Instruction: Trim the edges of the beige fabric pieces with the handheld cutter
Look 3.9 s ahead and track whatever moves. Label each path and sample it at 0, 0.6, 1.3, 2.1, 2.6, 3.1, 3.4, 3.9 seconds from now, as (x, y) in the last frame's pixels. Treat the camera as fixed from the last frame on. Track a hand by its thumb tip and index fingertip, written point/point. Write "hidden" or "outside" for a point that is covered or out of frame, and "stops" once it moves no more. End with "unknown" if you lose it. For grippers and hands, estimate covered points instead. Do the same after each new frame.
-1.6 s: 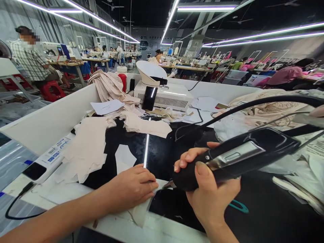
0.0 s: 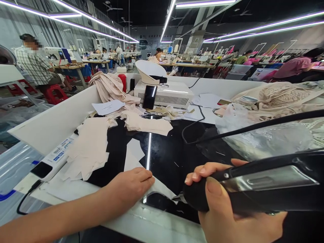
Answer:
black handheld electric cutter: (266, 186) (263, 193) (232, 160) (225, 150) (219, 153) (217, 154) (213, 147) (207, 143)
left hand: (139, 186)/(151, 185) (160, 226)/(161, 189) (163, 238)/(162, 189) (164, 239)/(162, 191) (160, 223)/(160, 189) (155, 228)/(156, 188) (154, 224)/(156, 191) (156, 226)/(158, 193)
right hand: (201, 166)/(232, 162) (196, 172)/(228, 168) (185, 151)/(210, 144) (183, 145)/(205, 139) (176, 147)/(200, 142) (176, 149)/(200, 141) (173, 143)/(198, 137) (171, 139)/(194, 135)

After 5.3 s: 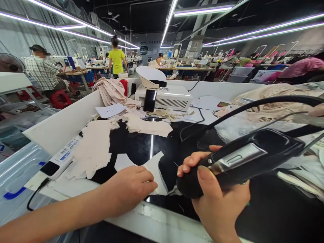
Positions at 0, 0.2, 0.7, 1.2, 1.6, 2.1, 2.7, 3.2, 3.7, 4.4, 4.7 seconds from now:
black handheld electric cutter: (238, 160) (236, 161) (236, 162) (236, 166) (234, 163) (228, 153) (220, 146) (223, 156) (226, 157) (214, 146) (208, 144)
off-white fabric piece: (147, 171) (145, 172) (145, 170) (145, 170) (145, 170) (146, 169) (145, 169) (144, 183) (146, 191) (145, 194) (147, 196)
left hand: (144, 184)/(150, 191) (162, 196)/(161, 200) (160, 192)/(163, 194) (161, 195)/(164, 193) (160, 193)/(164, 195) (156, 194)/(164, 193) (155, 194)/(163, 193) (160, 210)/(165, 198) (154, 195)/(158, 192) (156, 197)/(159, 192) (159, 207)/(160, 192)
right hand: (194, 157)/(211, 149) (195, 157)/(211, 150) (193, 158)/(209, 150) (193, 160)/(210, 151) (192, 158)/(208, 147) (190, 149)/(206, 141) (185, 144)/(201, 138) (184, 153)/(201, 144) (185, 155)/(201, 146) (179, 144)/(196, 138) (175, 142)/(191, 137)

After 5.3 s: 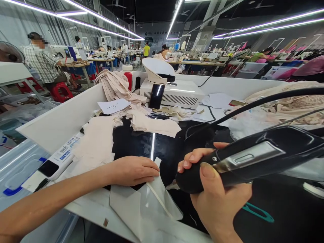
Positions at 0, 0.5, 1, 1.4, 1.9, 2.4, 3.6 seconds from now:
black handheld electric cutter: (245, 161) (246, 163) (245, 156) (245, 155) (239, 152) (236, 144) outside
off-white fabric piece: (147, 206) (148, 208) (149, 210) (150, 212) (150, 215) (150, 215) (145, 202)
left hand: (156, 180)/(159, 178) (154, 196)/(161, 187) (156, 199)/(162, 189) (156, 202)/(164, 191) (157, 205)/(165, 194) (157, 205)/(165, 194) (156, 179)/(155, 189)
right hand: (198, 154)/(214, 145) (198, 156)/(216, 147) (193, 148)/(218, 142) (193, 146)/(219, 141) (190, 144)/(217, 141) (190, 141)/(214, 138) (222, 194)/(221, 181)

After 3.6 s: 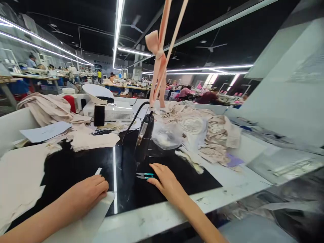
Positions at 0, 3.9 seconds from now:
off-white fabric piece: (90, 219) (92, 231)
left hand: (102, 189)/(101, 199) (110, 209)/(117, 210)

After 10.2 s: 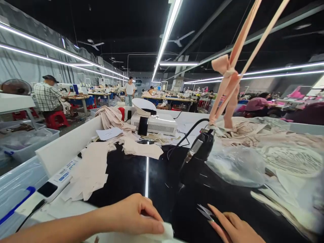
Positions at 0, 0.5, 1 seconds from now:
off-white fabric piece: (154, 236) (146, 207) (139, 173)
left hand: (163, 233)/(164, 233) (153, 205)/(152, 204) (128, 155)/(127, 158)

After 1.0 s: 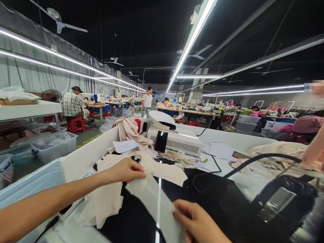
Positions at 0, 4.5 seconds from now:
left hand: (146, 177)/(144, 180) outside

